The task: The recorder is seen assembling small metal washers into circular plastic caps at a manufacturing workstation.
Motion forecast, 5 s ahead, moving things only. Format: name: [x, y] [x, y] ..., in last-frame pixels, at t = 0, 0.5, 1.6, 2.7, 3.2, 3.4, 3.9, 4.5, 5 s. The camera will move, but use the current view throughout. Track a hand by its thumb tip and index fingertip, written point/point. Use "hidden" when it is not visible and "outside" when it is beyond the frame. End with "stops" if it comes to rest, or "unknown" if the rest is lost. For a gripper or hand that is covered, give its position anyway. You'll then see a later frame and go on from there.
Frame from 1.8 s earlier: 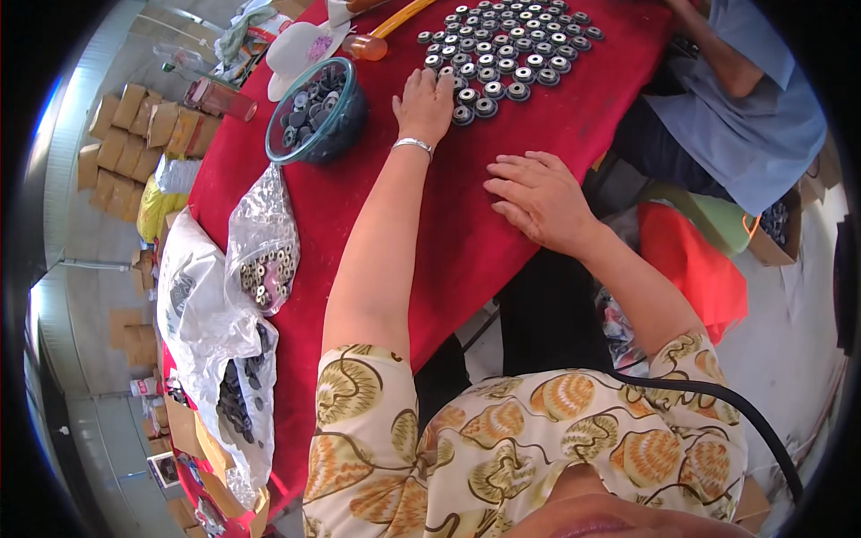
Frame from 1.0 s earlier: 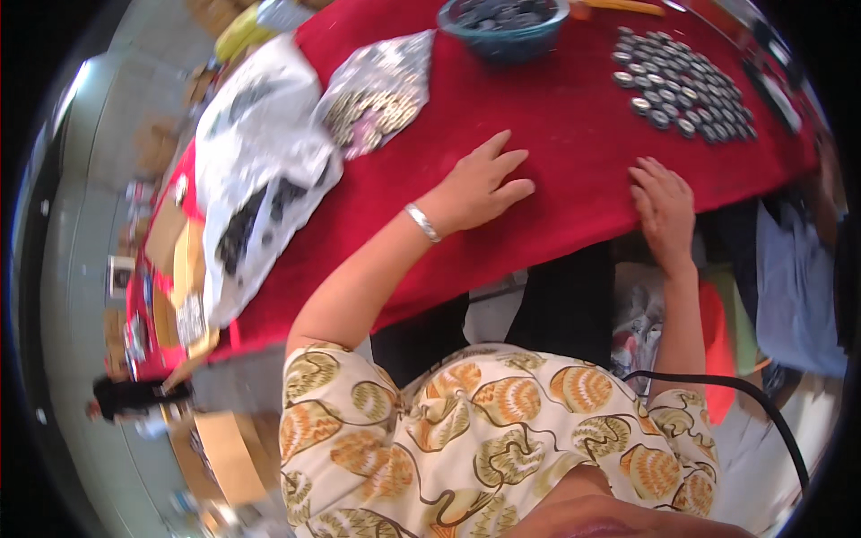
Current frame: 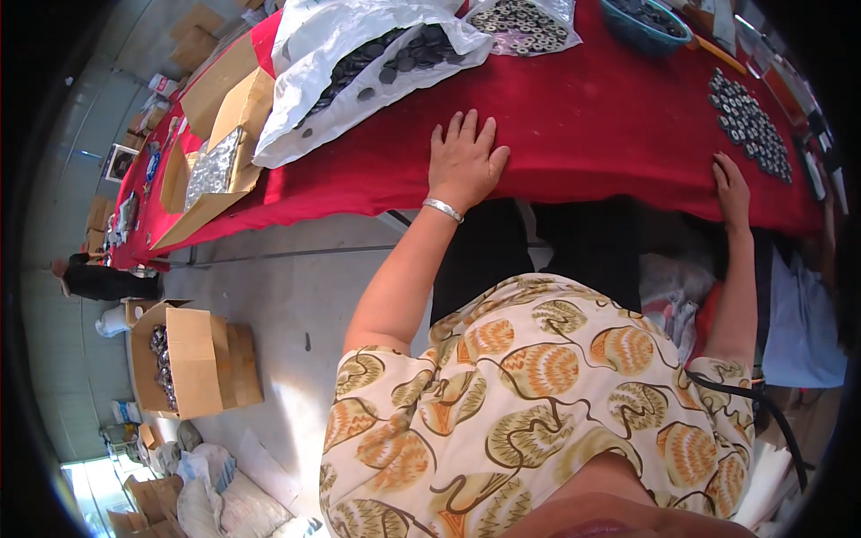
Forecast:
white plastic bag: [357, 61] [357, 61] [357, 61] [339, 91] [335, 82] [327, 91] [336, 88] [335, 89] [325, 88]
heap of dark plastic caps: [383, 61] [383, 61] [383, 61] [383, 61] [383, 61] [346, 101] [410, 91] [410, 101] [418, 97]
left hand: [504, 149]/[489, 118] [501, 139]/[487, 110] [491, 140]/[479, 124] [480, 104]/[461, 85] [428, 87]/[417, 81] [293, 98]/[284, 89] [409, 76]/[396, 71] [317, 124]/[305, 116] [347, 84]/[342, 81]
right hand: [718, 164]/[717, 153] [722, 159]/[723, 146] [721, 167]/[721, 155] [697, 183]/[700, 170] [713, 196]/[714, 182] [716, 206]/[716, 191] [719, 207]/[720, 193] [716, 201]/[717, 187] [720, 207]/[720, 194]

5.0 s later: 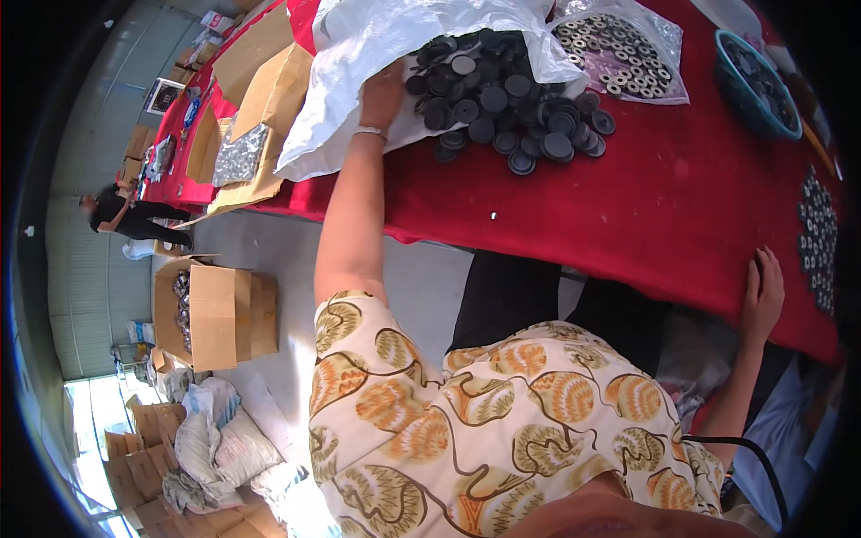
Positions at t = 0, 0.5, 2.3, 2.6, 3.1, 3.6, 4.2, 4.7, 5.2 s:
white plastic bag: [383, 61] [398, 53] [403, 20] stops
heap of dark plastic caps: [484, 87] [502, 93] [477, 80] stops
handful of dark plastic caps: [558, 129] [558, 129] [690, 176] [720, 186] [744, 219] [734, 198] [754, 217] stops
dark round plastic cap: hidden hidden hidden hidden hidden [587, 101] [654, 134] [671, 121] hidden
left hand: [409, 61]/[403, 54] [409, 82]/[408, 74] [665, 166]/[654, 124] [713, 184]/[703, 140] [604, 106]/[591, 93] [680, 151]/[678, 130] [646, 124]/[653, 121] [653, 104]/[661, 107] [687, 156]/[686, 139]
right hand: [757, 263]/[762, 249] [771, 288]/[775, 272] [745, 226]/[751, 216] [743, 228]/[749, 219] [687, 198]/[697, 169] [722, 176]/[726, 160] [698, 126]/[699, 119] [711, 160]/[706, 138] [700, 148]/[702, 136]

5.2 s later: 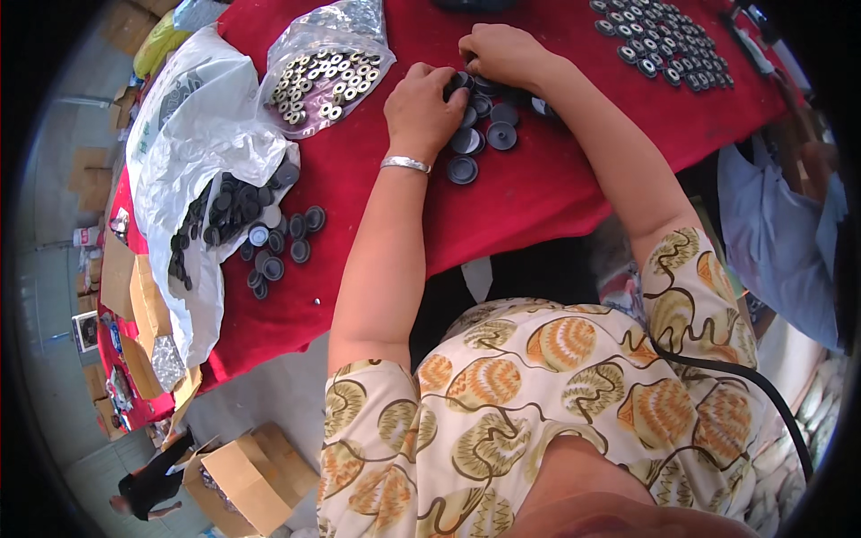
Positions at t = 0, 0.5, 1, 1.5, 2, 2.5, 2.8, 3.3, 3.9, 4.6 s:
dark round plastic cap: hidden hidden [464, 66] [443, 67] [444, 65] hidden hidden hidden hidden hidden
dark round plastic cap: hidden hidden hidden hidden hidden hidden hidden hidden [420, 79] [466, 90]
left hand: [462, 87]/[451, 73] [467, 78]/[458, 67] [464, 75]/[454, 70] [436, 69]/[435, 70] [435, 72]/[435, 74] [428, 57]/[447, 64] [421, 58]/[440, 66] [425, 53]/[442, 65] [388, 58]/[407, 64] [398, 63]/[414, 67]
right hand: [476, 65]/[471, 54] outside [521, 48]/[519, 28] [538, 25]/[535, 28] [461, 54]/[453, 40] [516, 58]/[519, 42] [515, 61]/[512, 48] [482, 40]/[482, 39] [482, 58]/[473, 38] [477, 78]/[476, 67]

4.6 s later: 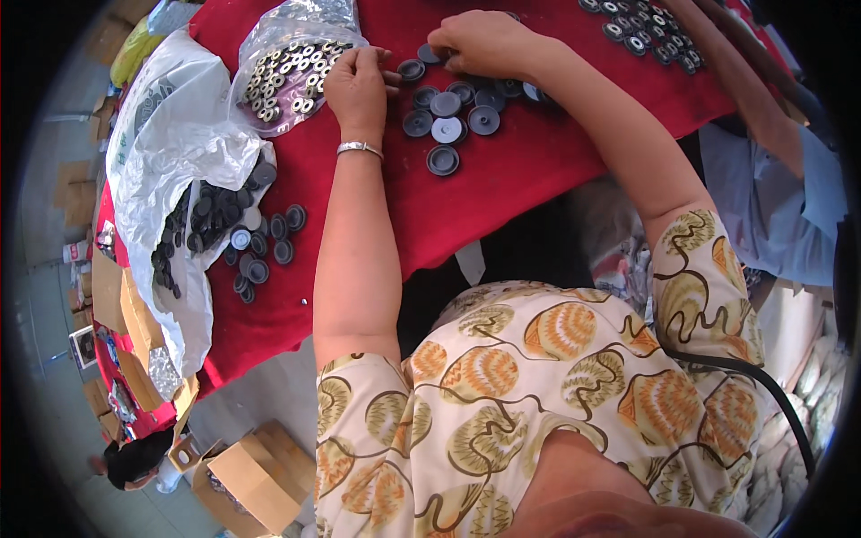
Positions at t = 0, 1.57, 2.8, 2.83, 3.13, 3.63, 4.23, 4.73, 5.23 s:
dark round plastic cap: hidden hidden [437, 46] [437, 46] [418, 59] stops
left hand: [369, 50]/[385, 53] [363, 41]/[380, 55] [419, 55]/[425, 47] [419, 57]/[427, 49] [383, 58]/[397, 52] [376, 56]/[391, 50] [381, 59]/[399, 53] [392, 56]/[405, 49] [382, 61]/[393, 54]
right hand: [452, 60]/[450, 48] [473, 82]/[462, 71] [479, 71]/[469, 56] [479, 73]/[468, 56] [436, 45]/[443, 38] [498, 26]/[493, 21] [476, 27]/[481, 29] [438, 46]/[438, 36] [466, 46]/[458, 33]

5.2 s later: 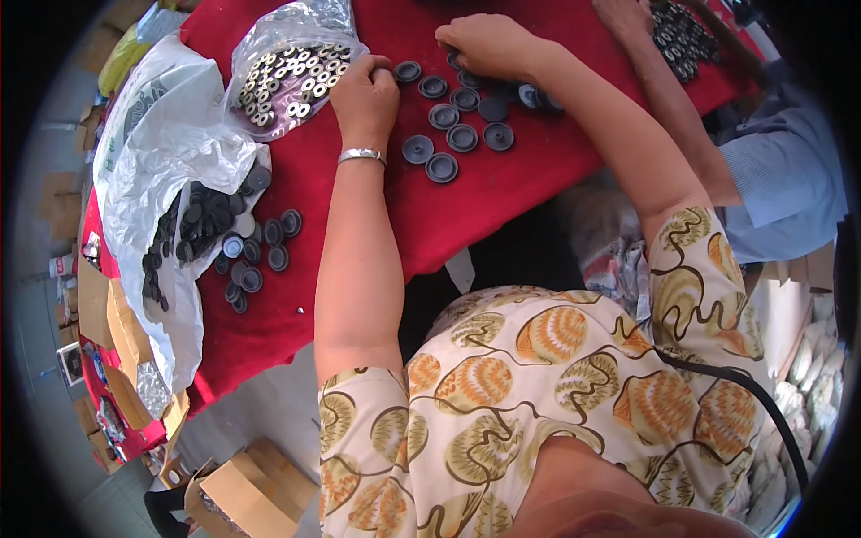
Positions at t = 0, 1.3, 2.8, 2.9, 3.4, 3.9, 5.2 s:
left hand: [375, 70]/[386, 64] [382, 71]/[394, 66] [386, 69]/[396, 63] [386, 70]/[395, 64] [379, 69]/[389, 64] [506, 130]/[508, 98] [519, 136]/[520, 117]
right hand: [457, 56]/[449, 43] [528, 29]/[531, 23] [557, 54]/[557, 57] [561, 56]/[561, 61] [538, 76]/[540, 62] [572, 62]/[573, 50] [520, 83]/[515, 57]

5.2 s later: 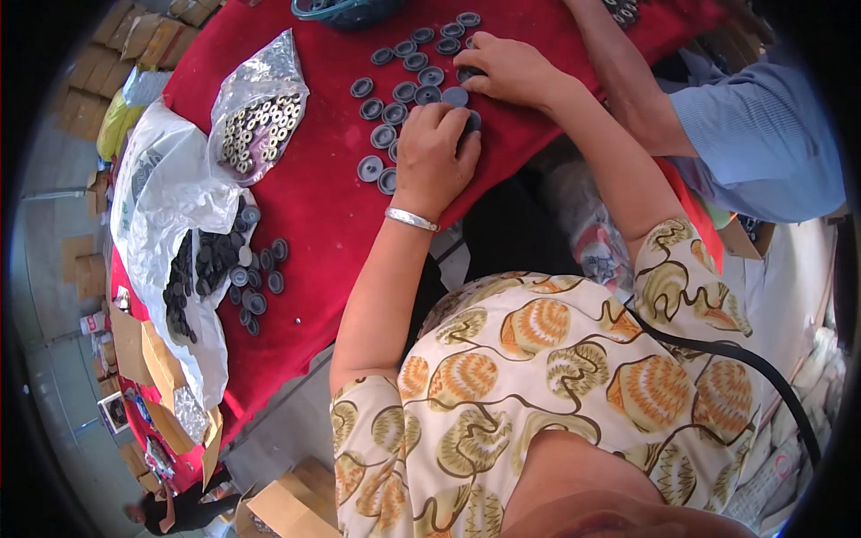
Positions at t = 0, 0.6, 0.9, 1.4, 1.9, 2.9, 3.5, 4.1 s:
left hand: [473, 133]/[468, 115] [483, 132]/[476, 116] [482, 130]/[474, 115] [489, 135]/[482, 119] [497, 132]/[489, 119] [403, 108]/[412, 93] [425, 177]/[396, 146] [420, 194]/[388, 162]
right hand: [471, 81]/[462, 56] outside [480, 52]/[481, 36] [449, 75]/[440, 64] outside [471, 62]/[467, 47] [434, 92]/[442, 76] [399, 14]/[394, 2]

